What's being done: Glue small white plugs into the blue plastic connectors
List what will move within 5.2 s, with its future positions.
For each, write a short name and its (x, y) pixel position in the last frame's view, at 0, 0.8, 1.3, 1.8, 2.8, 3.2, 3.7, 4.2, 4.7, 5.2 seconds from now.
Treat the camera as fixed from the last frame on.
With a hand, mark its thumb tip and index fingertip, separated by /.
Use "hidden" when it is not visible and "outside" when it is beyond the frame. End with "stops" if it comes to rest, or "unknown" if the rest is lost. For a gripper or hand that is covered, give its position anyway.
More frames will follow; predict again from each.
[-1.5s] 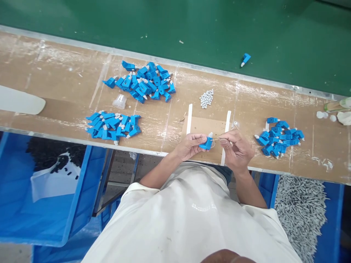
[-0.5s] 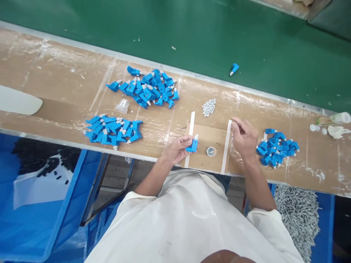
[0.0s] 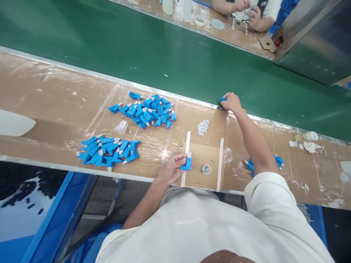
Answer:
blue plastic connector with white tip: (187, 164) (188, 163) (186, 166) (198, 162) (211, 165) (210, 163) (210, 167) (209, 169) (198, 167) (208, 171)
blue plastic connector with white tip: (223, 100) (243, 142) stops
small white plug: hidden hidden hidden (222, 151) (216, 160) hidden hidden hidden hidden hidden
left hand: (186, 160)/(188, 159) (187, 159)/(188, 159) (186, 162)/(186, 160) (199, 159)/(198, 158) (213, 163)/(211, 158) (212, 162)/(212, 158) (213, 165)/(213, 162) (211, 168)/(209, 165) (200, 167)/(202, 167) (208, 165)/(206, 169)
right hand: (224, 105)/(224, 101) (208, 132)/(205, 134) (206, 133)/(205, 136) (225, 150)/(221, 150) (218, 163)/(215, 163) (214, 162)/(215, 162) (217, 166)/(214, 160) (213, 168)/(213, 163) (222, 164)/(217, 159) (215, 167)/(204, 162)

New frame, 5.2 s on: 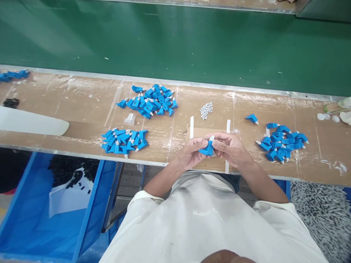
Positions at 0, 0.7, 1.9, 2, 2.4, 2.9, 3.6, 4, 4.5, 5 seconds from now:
blue plastic connector with white tip: (208, 148) (126, 76) hidden hidden hidden hidden hidden hidden hidden hidden
blue plastic connector with white tip: (252, 118) (252, 118) (217, 130) (211, 130) (197, 138) (192, 134) (191, 136) (197, 140) (208, 151) (208, 152)
thin wooden glue stick: hidden hidden hidden (226, 135) (217, 149) (215, 147) (215, 148) (219, 146) stops
left hand: (208, 142)/(209, 148) (135, 79)/(135, 79) (226, 136)/(225, 129) (217, 131)/(216, 130) (199, 131)/(202, 135) (191, 132)/(197, 128) (192, 132)/(192, 127) (198, 137)/(196, 137) (209, 148)/(208, 151) (209, 148)/(206, 152)
right hand: (213, 142)/(205, 140) (234, 146)/(227, 142) (225, 137)/(222, 129) (224, 143)/(223, 134) (215, 150)/(214, 150) (212, 146)/(211, 149) (214, 146)/(211, 150) (224, 142)/(224, 144) (230, 146)/(228, 145) (226, 146)/(224, 144)

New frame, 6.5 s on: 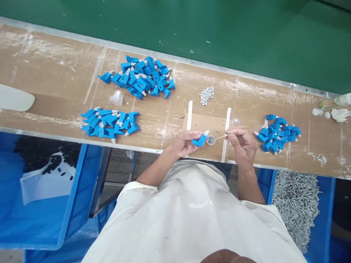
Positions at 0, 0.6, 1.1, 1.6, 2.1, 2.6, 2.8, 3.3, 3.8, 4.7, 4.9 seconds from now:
blue plastic connector with white tip: (200, 140) (198, 137) (198, 135) (197, 134) (205, 130) (205, 130) (205, 130) (205, 130) (209, 133) hidden hidden
left hand: (203, 137)/(202, 137) (198, 133)/(199, 132) (198, 132)/(199, 131) (198, 131)/(198, 129) (206, 125)/(205, 126) (206, 125)/(205, 125) (206, 125)/(206, 125) (206, 127)/(208, 124) (210, 129)/(214, 128) (159, 80)/(156, 82) (155, 89)/(156, 89)
right hand: (230, 135)/(227, 135) (218, 112)/(215, 111) (209, 104)/(205, 107) (209, 109)/(209, 109) (216, 123)/(215, 124) (213, 126)/(213, 128) (211, 125)/(212, 127) (207, 127)/(211, 128) (214, 132)/(211, 124) (224, 134)/(224, 122) (239, 129)/(239, 124)

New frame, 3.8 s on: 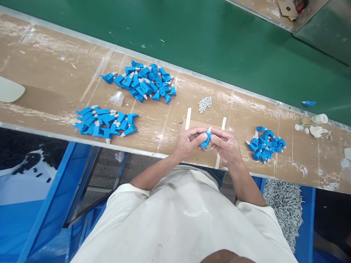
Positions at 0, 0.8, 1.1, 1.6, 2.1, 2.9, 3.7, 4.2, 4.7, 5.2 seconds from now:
blue plastic connector with white tip: (309, 103) (309, 103) (309, 103) (308, 99) (313, 91) (269, 169) (197, 138) (197, 138) (195, 140) (208, 156)
thin wooden glue stick: hidden hidden hidden hidden hidden hidden (212, 144) (212, 144) (213, 145) (221, 145)
left hand: (207, 136)/(211, 135) (163, 86)/(159, 88) (158, 94)/(158, 94) (177, 141)/(174, 143) (178, 140)/(174, 140) (231, 142)/(226, 133) (191, 130)/(190, 125) (192, 131)/(191, 124) (192, 133)/(191, 126) (204, 143)/(203, 143)
right hand: (211, 138)/(208, 131) (220, 141)/(220, 130) (233, 138)/(233, 132) (293, 100)/(296, 100) (290, 89)/(285, 95) (232, 151)/(242, 137) (211, 145)/(209, 145) (212, 143)/(210, 145) (213, 142)/(213, 146) (229, 142)/(227, 143)

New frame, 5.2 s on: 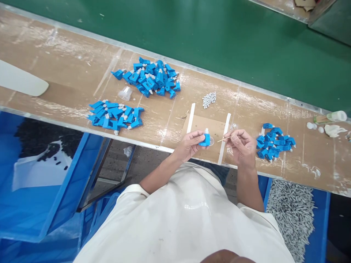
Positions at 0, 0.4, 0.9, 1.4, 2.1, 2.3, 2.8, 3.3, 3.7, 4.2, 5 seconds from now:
blue plastic connector with white tip: (205, 140) (207, 142) (206, 142) (207, 141) (195, 136) (194, 135) (197, 134) (197, 135) (196, 134) (198, 129) (199, 131)
thin wooden glue stick: (224, 140) (220, 138) (218, 138) (218, 139) (214, 138) (219, 132) hidden hidden hidden hidden hidden
small white plug: hidden hidden hidden hidden hidden hidden hidden hidden (213, 109) (210, 121) (203, 127)
left hand: (206, 136)/(205, 138) (207, 138)/(207, 140) (207, 137)/(207, 140) (208, 137)/(208, 139) (195, 132)/(196, 133) (194, 131)/(196, 133) (196, 130)/(199, 134) (197, 130)/(199, 133) (196, 130)/(198, 132) (198, 125)/(200, 127) (198, 128)/(200, 127)
right hand: (232, 136)/(230, 137) (228, 139)/(227, 136) (225, 139)/(222, 136) (223, 140)/(219, 139) (215, 139)/(211, 138) (221, 132)/(217, 128) (209, 107)/(206, 110) (208, 107)/(207, 111) (209, 109)/(211, 111) (211, 121)/(212, 120) (202, 128)/(205, 130)

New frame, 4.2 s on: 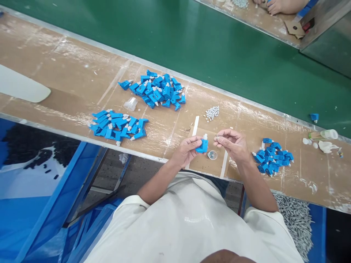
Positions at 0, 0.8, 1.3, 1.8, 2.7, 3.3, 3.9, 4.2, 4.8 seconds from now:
blue plastic connector with white tip: (203, 145) (204, 148) (204, 149) (206, 153) hidden hidden hidden hidden hidden
blue plastic connector with white tip: (314, 117) (314, 117) (314, 117) (314, 117) (314, 117) (294, 107) (292, 169) (264, 174) (212, 152)
small white plug: (216, 138) (209, 145) hidden hidden hidden hidden hidden hidden hidden
left hand: (204, 142)/(205, 143) (205, 145)/(204, 143) (204, 146)/(205, 144) (206, 150)/(204, 152) (141, 70)/(144, 75) (175, 140)/(174, 135) (245, 146)/(243, 134) (229, 144)/(224, 137) (204, 136)/(199, 137)
right hand: (217, 139)/(216, 136) (209, 146)/(210, 146) (206, 149)/(211, 146) (211, 153)/(209, 145) (242, 136)/(242, 131) (282, 113)/(287, 105) (243, 138)/(239, 131) (242, 142)/(235, 131) (216, 152)/(215, 152)

